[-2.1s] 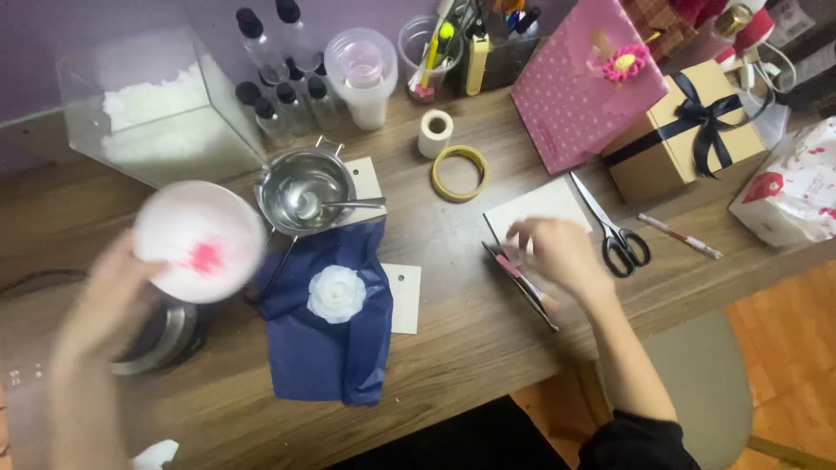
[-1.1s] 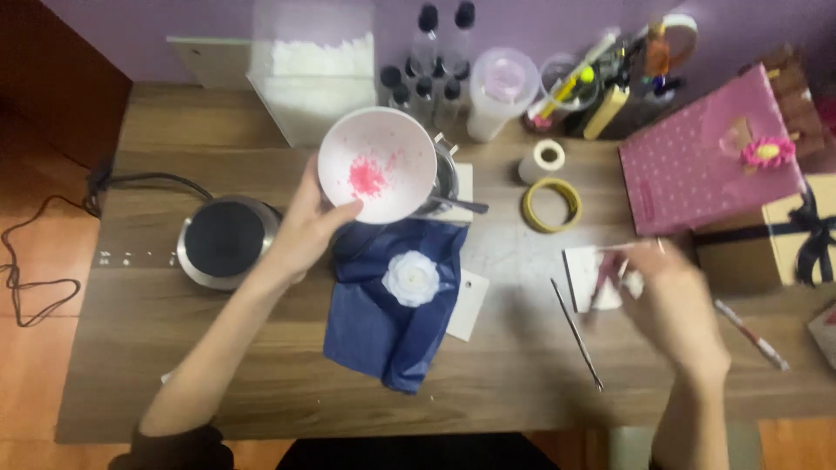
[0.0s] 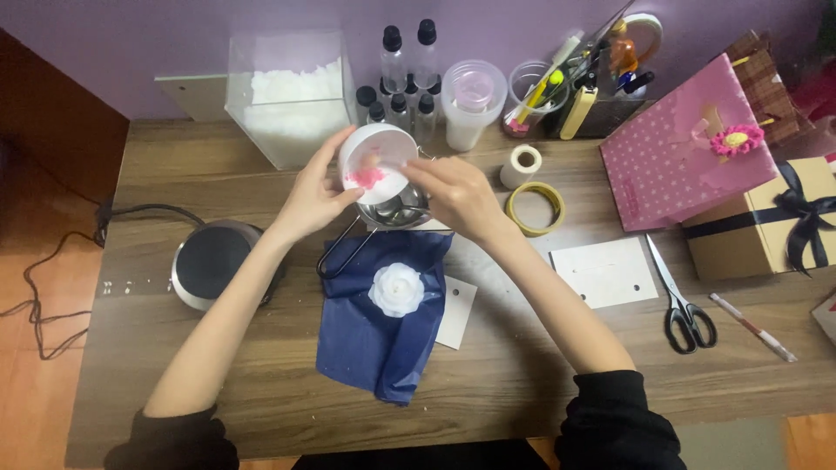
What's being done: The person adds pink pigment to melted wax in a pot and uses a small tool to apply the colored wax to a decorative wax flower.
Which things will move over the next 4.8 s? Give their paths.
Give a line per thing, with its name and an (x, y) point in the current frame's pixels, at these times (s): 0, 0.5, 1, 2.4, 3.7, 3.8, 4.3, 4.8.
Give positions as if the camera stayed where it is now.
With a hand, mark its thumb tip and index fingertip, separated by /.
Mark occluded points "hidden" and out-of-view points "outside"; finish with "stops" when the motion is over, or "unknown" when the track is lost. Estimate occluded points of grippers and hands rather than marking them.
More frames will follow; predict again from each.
pink-handled makeup brush: (395, 164) (411, 158) (411, 169) (408, 171) (393, 165) (389, 177) (397, 153) (405, 174)
right hand: (431, 176)/(403, 170) (425, 169)/(408, 168) (426, 182)/(413, 174) (416, 177)/(408, 177) (415, 178)/(395, 176) (412, 185)/(401, 184) (419, 175)/(406, 169) (419, 189)/(414, 186)

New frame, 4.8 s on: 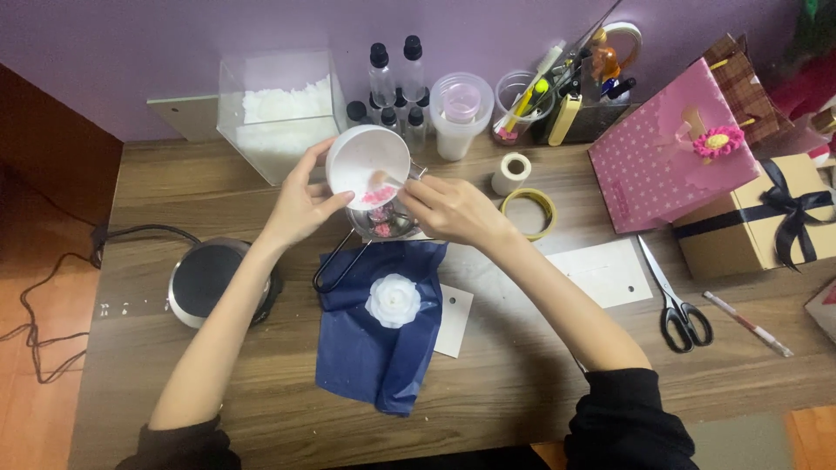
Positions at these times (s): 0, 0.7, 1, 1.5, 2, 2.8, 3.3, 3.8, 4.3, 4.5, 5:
pink-handled makeup brush: (396, 184) (392, 165) (409, 150) (407, 182) (402, 179) (410, 179) (401, 195) (391, 182) (402, 182) (411, 174) (403, 163)
left hand: (352, 193)/(337, 136) (351, 193)/(342, 134) (356, 197)/(347, 135) (365, 206)/(361, 148) (363, 206)/(359, 147) (365, 207)/(360, 150) (366, 205)/(358, 147) (366, 203)/(351, 140) (365, 206)/(348, 142) (367, 209)/(349, 146) (360, 202)/(340, 144)
right hand: (410, 198)/(406, 195) (414, 185)/(398, 171) (429, 165)/(411, 155) (425, 201)/(410, 190) (418, 191)/(398, 180) (422, 189)/(411, 180) (419, 209)/(410, 202) (415, 193)/(393, 185) (419, 196)/(404, 186) (424, 187)/(411, 177) (425, 184)/(405, 167)

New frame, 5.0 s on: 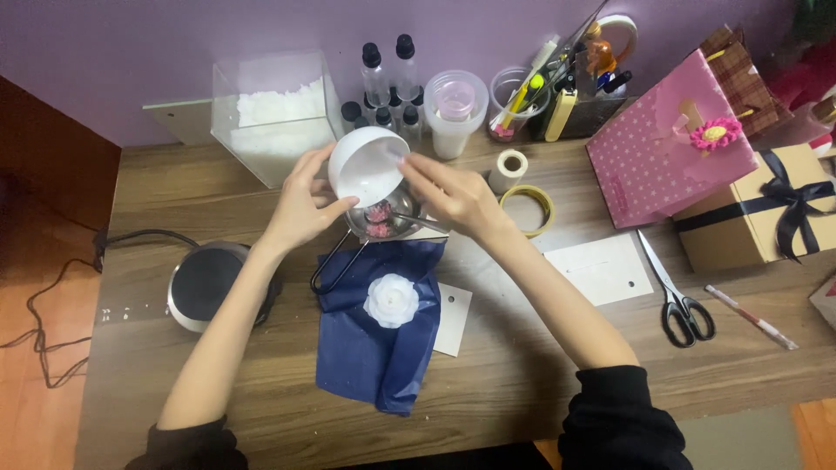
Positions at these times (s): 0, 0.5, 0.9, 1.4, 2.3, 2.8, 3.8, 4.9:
pink-handled makeup brush: (398, 162) (403, 184) (399, 195) (402, 181) (390, 180) (393, 193) (391, 165) (399, 193)
right hand: (421, 183)/(400, 166) (420, 199)/(416, 194) (421, 208)/(417, 201) (422, 195)/(415, 187) (413, 190)/(400, 183) (416, 210)/(404, 200) (419, 183)/(393, 173) (415, 196)/(409, 193)

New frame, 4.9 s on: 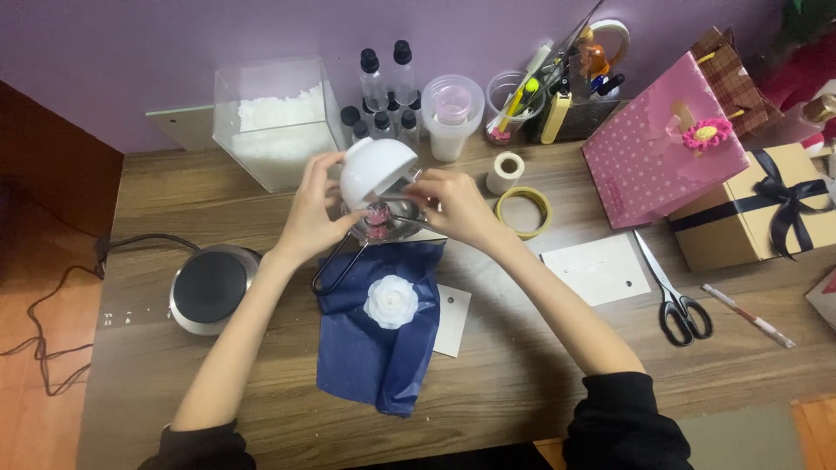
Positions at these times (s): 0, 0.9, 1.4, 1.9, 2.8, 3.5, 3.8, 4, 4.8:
small white bowl: (376, 170) (284, 200) (314, 219) (313, 212) (287, 215) stops
pink-handled makeup brush: (397, 196) (461, 188) (488, 264) (479, 278) (469, 285) (469, 285) hidden hidden hidden
steel melting pot with black handle: (385, 217) (385, 217) (385, 217) (385, 217) (382, 208) (340, 235) (269, 267) (242, 273) (202, 279)
metal spoon: (409, 219) (409, 219) (409, 219) (409, 219) (402, 222) (352, 240) (308, 259) (280, 260) (205, 271)
left hand: (367, 213)/(344, 153) (276, 217)/(255, 195) (289, 219)/(293, 204) (284, 212)/(283, 205) (362, 272)/(347, 252) (341, 324)/(336, 306) (296, 351)/(289, 342) (272, 355)/(268, 346) (215, 361)/(223, 341)
right hand: (414, 199)/(407, 196) (481, 181)/(478, 175) (513, 257)/(513, 257) (489, 269)/(497, 261) (423, 230)/(415, 234) (360, 236)/(374, 227) (343, 283)/(337, 247) (300, 253)/(305, 265) (195, 265)/(193, 263)

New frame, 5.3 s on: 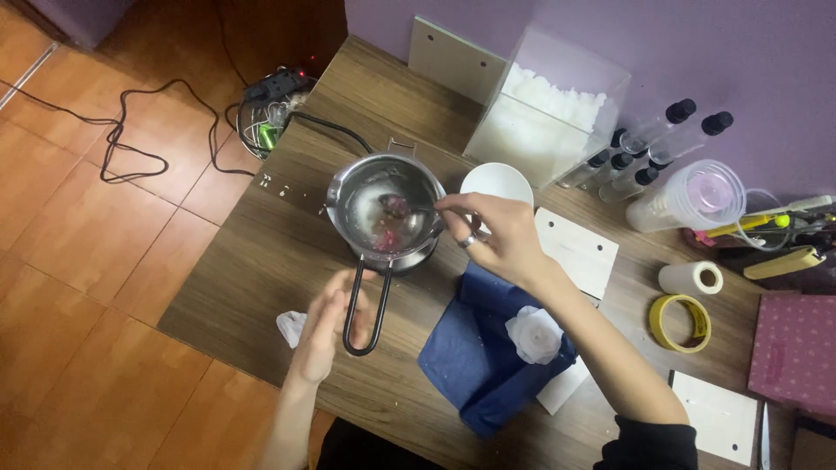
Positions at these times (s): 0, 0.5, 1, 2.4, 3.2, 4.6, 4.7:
metal spoon: (426, 209) (439, 190) (437, 184) (444, 186) (446, 195) (460, 183) (462, 183)
left hand: (337, 289)/(370, 273) (355, 213)/(369, 212) (399, 178)/(396, 178) (405, 201)/(396, 186) (404, 202)/(400, 198) (382, 179)/(382, 183) (389, 181)/(382, 187)
right hand: (447, 211)/(440, 205) (478, 186)/(467, 180) (456, 177)/(447, 173) (481, 175)/(466, 171) (477, 194)/(461, 192) (501, 182)/(490, 171) (501, 182)/(490, 171)

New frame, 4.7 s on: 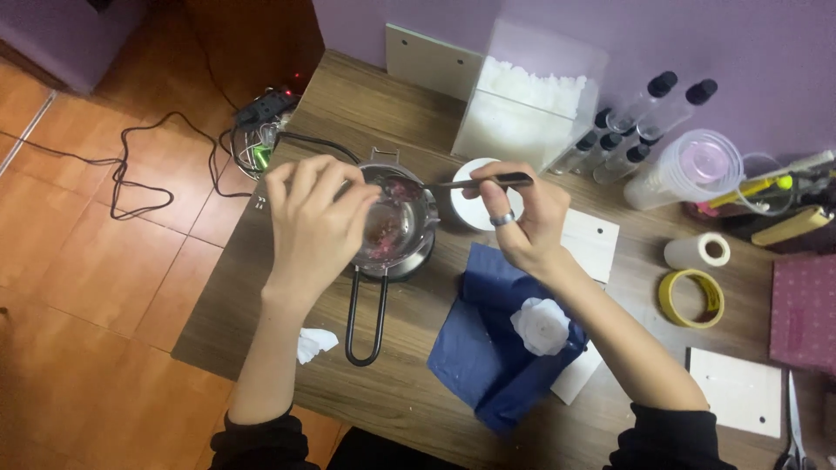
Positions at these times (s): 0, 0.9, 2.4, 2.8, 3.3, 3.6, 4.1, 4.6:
metal spoon: (449, 184) (447, 188) (447, 216) (447, 204) (453, 207) (457, 206) (466, 181) (454, 193)
left hand: (375, 191)/(369, 198) (382, 198)/(374, 190) (381, 208)/(371, 208) (381, 210)/(372, 195) (381, 202)/(379, 204) (381, 213)/(375, 219) (372, 212)/(370, 217) (409, 213)/(404, 199)
right hand: (483, 181)/(471, 171) (487, 178)/(474, 176) (480, 229)/(469, 232) (489, 208)/(475, 207) (494, 209)/(482, 208) (493, 209)/(480, 205) (519, 160)/(503, 161) (501, 180)/(487, 180)

